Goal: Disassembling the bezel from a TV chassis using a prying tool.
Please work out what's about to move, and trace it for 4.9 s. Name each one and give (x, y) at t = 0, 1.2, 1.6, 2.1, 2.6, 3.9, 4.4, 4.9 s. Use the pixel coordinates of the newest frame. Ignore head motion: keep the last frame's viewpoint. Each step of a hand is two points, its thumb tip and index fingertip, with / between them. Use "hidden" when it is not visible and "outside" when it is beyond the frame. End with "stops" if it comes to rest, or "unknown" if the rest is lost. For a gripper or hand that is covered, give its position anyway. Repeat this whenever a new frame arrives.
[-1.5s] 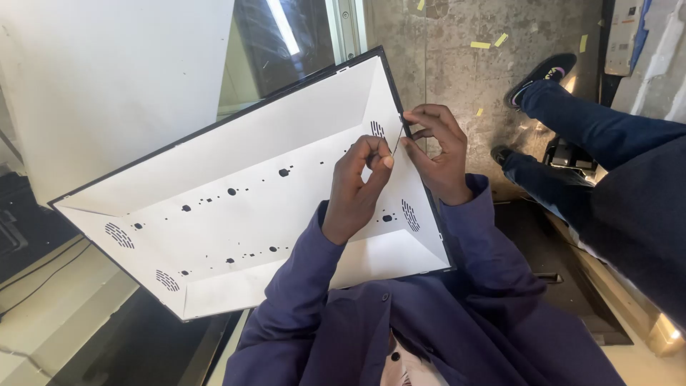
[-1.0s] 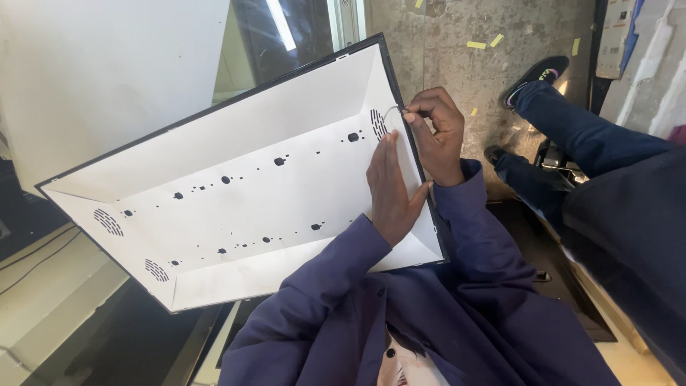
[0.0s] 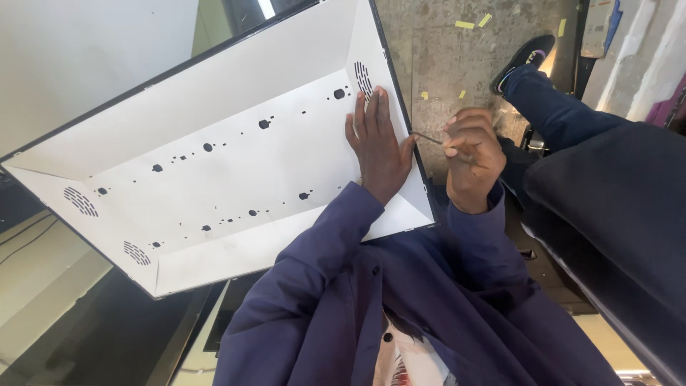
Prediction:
white TV chassis with black rim: (236, 172) (237, 185) (238, 190) (240, 190) (241, 192) (246, 190) (259, 199) (262, 200)
thin black strip: (434, 140) (506, 234) (496, 266) (512, 270) (515, 291) (421, 318) (369, 200) (388, 168)
left hand: (420, 136)/(382, 93) (436, 186)/(406, 138) (439, 190)/(405, 142) (442, 211)/(421, 154) (443, 213)/(422, 156) (438, 191)/(419, 186) (427, 188)/(425, 196) (425, 195)/(424, 203)
right hand: (449, 146)/(441, 142) (498, 233)/(491, 221) (496, 267)/(493, 260) (529, 285)/(523, 272) (525, 299)/(523, 289) (418, 347)/(408, 345) (454, 214)/(453, 195) (444, 209)/(428, 215)

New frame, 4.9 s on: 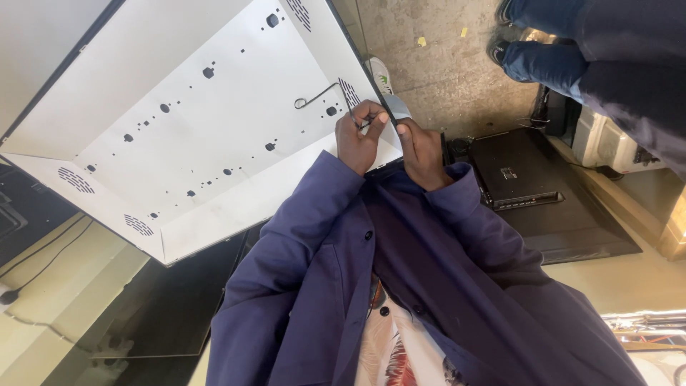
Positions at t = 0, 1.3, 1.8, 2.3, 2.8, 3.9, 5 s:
white TV chassis with black rim: (204, 136) (209, 136) (209, 135) (210, 133) (195, 139) (182, 135) (159, 128)
thin black strip: (338, 86) (344, 109) (346, 119) (345, 146) (360, 162) (449, 94) hidden
left hand: (384, 112)/(385, 120) (390, 130)/(389, 137) (390, 136)/(391, 145) (379, 154)/(381, 164) (386, 183)/(371, 192) (377, 142)/(376, 134) outside
right hand: (407, 122)/(395, 136) (402, 125)/(394, 138) (414, 121)/(388, 129) (422, 120)/(393, 130) (419, 144)/(398, 130) (422, 89)/(425, 84) outside

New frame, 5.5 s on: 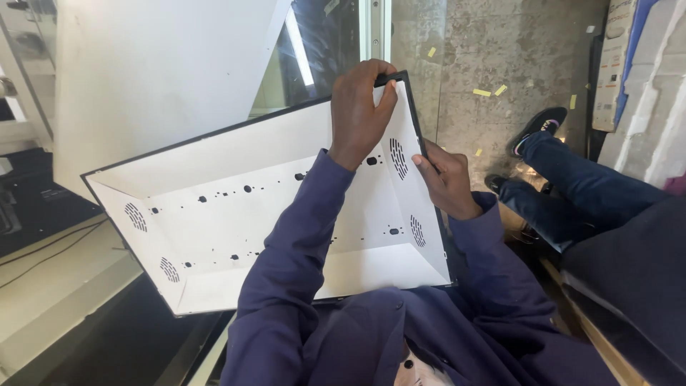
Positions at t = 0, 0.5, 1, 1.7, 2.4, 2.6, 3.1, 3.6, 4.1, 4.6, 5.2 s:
white TV chassis with black rim: (284, 214) (284, 227) (293, 234) (295, 234) (294, 237) (294, 236) (293, 236) (286, 241) (262, 247) (264, 230) (239, 294)
thin black strip: hidden (452, 170) (460, 179) (460, 179) (457, 179) (463, 182) (459, 181) (454, 185) hidden hidden (379, 305)
left hand: (389, 82)/(393, 81) (387, 112)/(392, 107) (398, 119)/(391, 119) (391, 119)/(399, 114) (392, 122)/(397, 109) (391, 125)/(394, 125) (405, 122)/(395, 134) (383, 127)/(388, 117) (226, 215)/(206, 200) (222, 293)/(222, 286) (383, 335)/(369, 288)
right hand: (417, 157)/(407, 139) (415, 190)/(409, 166) (416, 197)/(410, 172) (416, 195)/(414, 172) (415, 197)/(412, 174) (416, 198)/(414, 174) (416, 199)/(411, 174) (417, 201)/(411, 176) (417, 176)/(438, 193) (418, 146)/(434, 161) (400, 293)/(387, 257)

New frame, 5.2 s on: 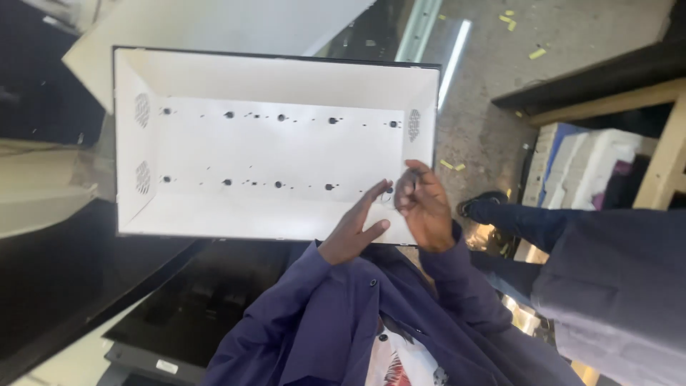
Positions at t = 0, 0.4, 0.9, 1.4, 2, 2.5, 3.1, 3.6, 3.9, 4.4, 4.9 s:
white TV chassis with black rim: (279, 150) (290, 145) (293, 140) (293, 134) (318, 120) (353, 104) (360, 107) (360, 112) stops
thin black strip: (390, 197) (438, 207) hidden hidden hidden (438, 172) stops
left hand: (389, 219)/(387, 180) (417, 225)/(420, 231) (419, 253)/(432, 234) (414, 218)/(421, 210) (418, 67)/(426, 51) (455, 42)/(465, 35) (466, 34)/(469, 33) (455, 39)/(454, 45) (462, 41)/(463, 45) (459, 43)/(464, 46) (453, 49)/(461, 48)
right hand: (414, 184)/(408, 160) (475, 203)/(472, 189) (483, 180)/(490, 159) (439, 142)/(428, 135) (448, 106)/(440, 97) (452, 125)/(445, 110) (453, 126)/(446, 111) (450, 128)/(447, 114) (451, 129)/(450, 113) (457, 127)/(450, 111) (457, 128)/(450, 111)

